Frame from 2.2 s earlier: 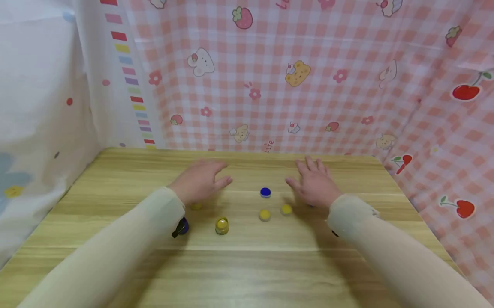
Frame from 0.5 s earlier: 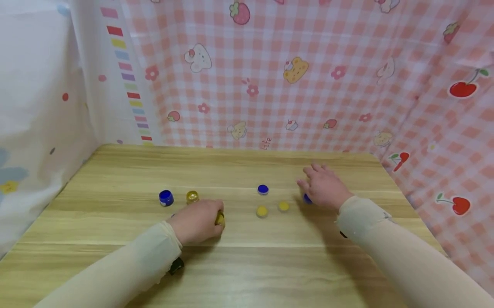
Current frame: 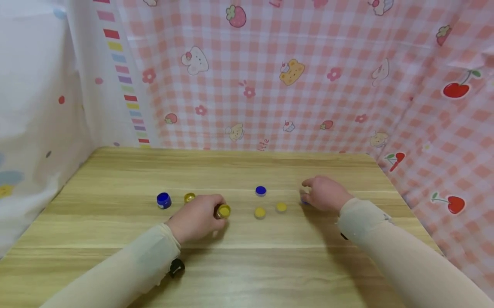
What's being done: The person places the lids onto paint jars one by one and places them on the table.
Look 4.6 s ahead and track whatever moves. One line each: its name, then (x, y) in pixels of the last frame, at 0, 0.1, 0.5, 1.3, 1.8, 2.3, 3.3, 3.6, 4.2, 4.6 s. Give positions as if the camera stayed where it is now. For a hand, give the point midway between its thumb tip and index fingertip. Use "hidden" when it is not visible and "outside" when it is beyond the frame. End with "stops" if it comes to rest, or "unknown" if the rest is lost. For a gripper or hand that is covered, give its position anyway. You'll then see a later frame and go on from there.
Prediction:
small yellow paint jar: (222, 211) (224, 211) (225, 212) (228, 215) (232, 213) (236, 210) stops
yellow jar lid: (281, 207) (281, 207) (281, 207) (281, 205) (266, 200) (248, 202) (246, 206) stops
left hand: (227, 215) (228, 214) (229, 215) (231, 219) (234, 217) (238, 213) (242, 212) stops
right hand: (299, 190) (299, 192) (297, 194) (276, 205) (262, 201) (244, 205) stops

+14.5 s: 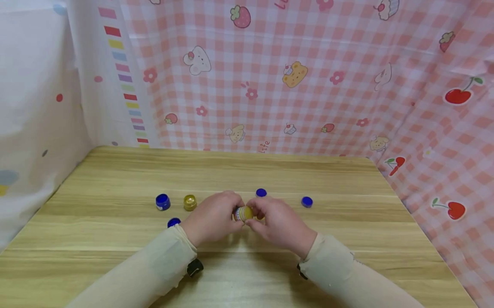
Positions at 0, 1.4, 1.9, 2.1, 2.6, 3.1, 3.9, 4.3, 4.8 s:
small yellow paint jar: (239, 215) (202, 193) (173, 195) (169, 197) (164, 199) (146, 215) (150, 222) stops
yellow jar lid: (247, 213) (205, 188) (175, 190) (170, 193) (164, 195) (148, 211) (149, 218) stops
left hand: (242, 216) (207, 196) (181, 197) (177, 199) (172, 201) (159, 216) (155, 223) (155, 224) (164, 220)
right hand: (245, 215) (271, 193) (285, 188) (287, 188) (289, 187) (293, 185) (298, 180) stops

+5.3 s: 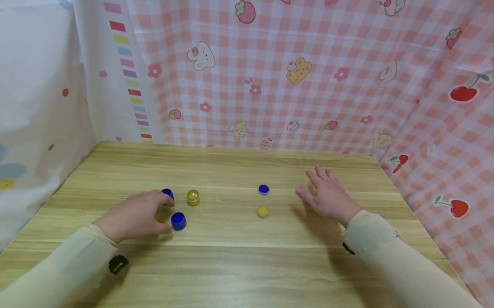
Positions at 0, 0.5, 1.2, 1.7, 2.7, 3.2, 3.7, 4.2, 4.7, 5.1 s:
small blue paint jar: (178, 221) (178, 221) (179, 221) (180, 222) (199, 211) (212, 206) (214, 207) stops
left hand: (176, 216) (184, 221) (186, 222) (187, 223) (206, 212) (218, 209) (220, 210) stops
right hand: (298, 179) (297, 181) (298, 182) (298, 184) (303, 191) (303, 193) (304, 194) (304, 196) (304, 198) (298, 193)

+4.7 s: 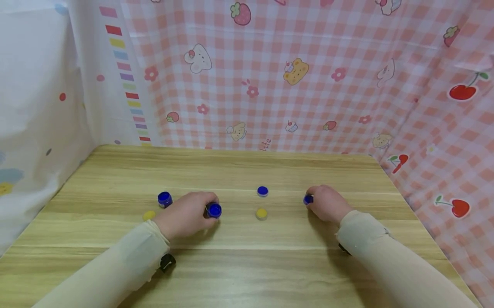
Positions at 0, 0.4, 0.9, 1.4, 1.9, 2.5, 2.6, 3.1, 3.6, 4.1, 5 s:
small blue paint jar: (213, 210) (216, 210) (224, 208) (234, 208) stops
blue jar lid: (308, 199) (302, 196) (276, 196) (251, 202) (244, 206) stops
left hand: (219, 214) (221, 213) (229, 212) (236, 212) (239, 212) stops
right hand: (303, 199) (297, 194) (272, 196) (247, 203) (240, 207) stops

